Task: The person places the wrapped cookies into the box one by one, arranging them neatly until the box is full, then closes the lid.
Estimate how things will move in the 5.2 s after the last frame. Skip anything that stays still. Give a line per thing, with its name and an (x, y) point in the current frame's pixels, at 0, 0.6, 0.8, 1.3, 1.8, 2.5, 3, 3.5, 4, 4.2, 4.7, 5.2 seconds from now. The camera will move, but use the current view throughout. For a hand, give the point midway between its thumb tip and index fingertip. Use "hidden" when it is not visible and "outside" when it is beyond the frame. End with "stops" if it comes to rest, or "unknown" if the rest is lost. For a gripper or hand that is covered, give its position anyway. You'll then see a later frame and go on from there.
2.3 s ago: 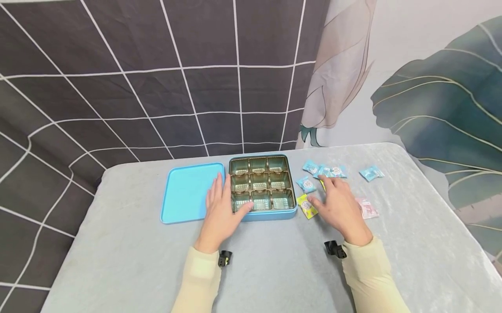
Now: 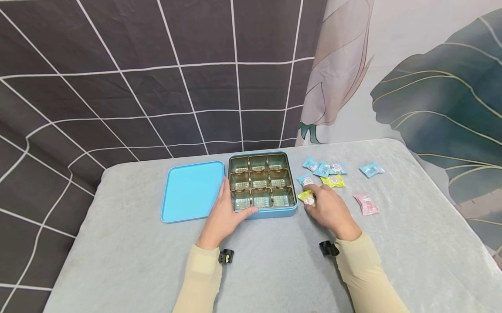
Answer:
yellow wrapped cookie: (307, 198) (308, 196) (308, 195) (309, 190) (313, 188) (314, 183) (310, 176) (300, 171) (291, 162) (289, 159) (283, 156) (282, 157)
right hand: (310, 198) (312, 195) (311, 193) (313, 191) (316, 189) (316, 181) (314, 175) (302, 170) (293, 163) (292, 160) (290, 157) (288, 156)

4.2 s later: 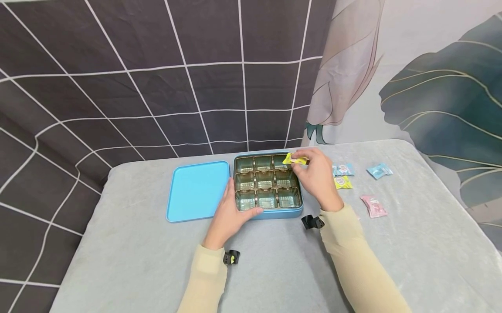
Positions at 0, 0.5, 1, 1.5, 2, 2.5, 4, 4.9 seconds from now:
yellow wrapped cookie: (295, 160) (289, 157) (288, 157) (286, 157) (283, 164) stops
right hand: (298, 161) (296, 157) (294, 157) (289, 156) (286, 166) (283, 167) (287, 165) (291, 164)

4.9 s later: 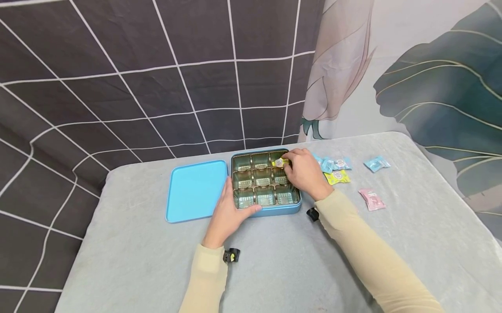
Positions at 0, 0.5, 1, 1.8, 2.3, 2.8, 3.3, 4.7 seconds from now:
right hand: (288, 160) (294, 159) (312, 159) (340, 167) (346, 174) (346, 176) (346, 180) (359, 177)

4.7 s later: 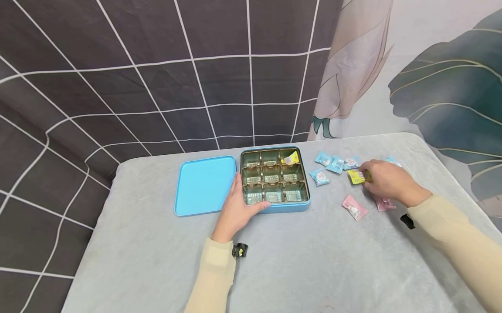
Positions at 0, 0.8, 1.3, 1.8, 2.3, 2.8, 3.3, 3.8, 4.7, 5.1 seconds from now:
yellow wrapped cookie: (358, 177) (359, 169) (352, 164) (341, 160) (330, 158) (319, 155) (305, 153) (296, 153) (280, 154) (274, 156)
right hand: (369, 177) (370, 171) (361, 166) (352, 161) (341, 158) (328, 155) (315, 152) (306, 152) (288, 153) (282, 155)

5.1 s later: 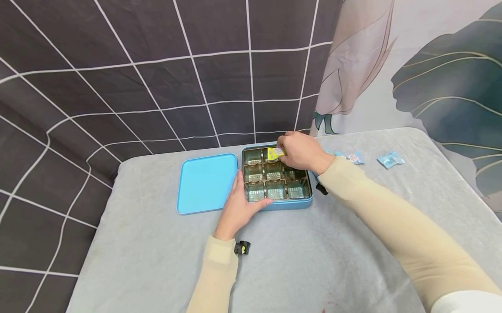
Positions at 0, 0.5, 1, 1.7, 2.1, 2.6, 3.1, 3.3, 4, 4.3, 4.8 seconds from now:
right hand: (283, 152) (279, 152) (276, 152) (276, 157) (276, 159) (276, 157) (273, 151) (272, 152) (273, 152) (278, 145) (291, 141)

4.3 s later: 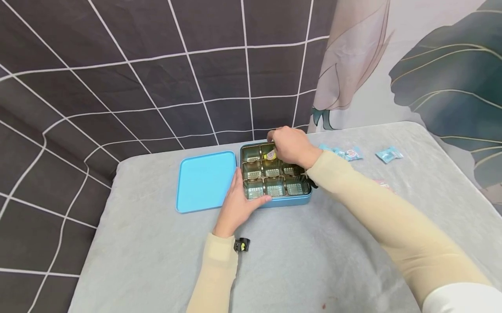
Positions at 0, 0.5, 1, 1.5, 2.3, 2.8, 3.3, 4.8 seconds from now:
pink wrapped cookie: hidden hidden (354, 199) (354, 199) (354, 199) (354, 199) (350, 198) (349, 187)
right hand: (276, 141) (289, 137) (309, 138) (333, 146) (349, 166) (354, 178) (350, 191) (353, 185)

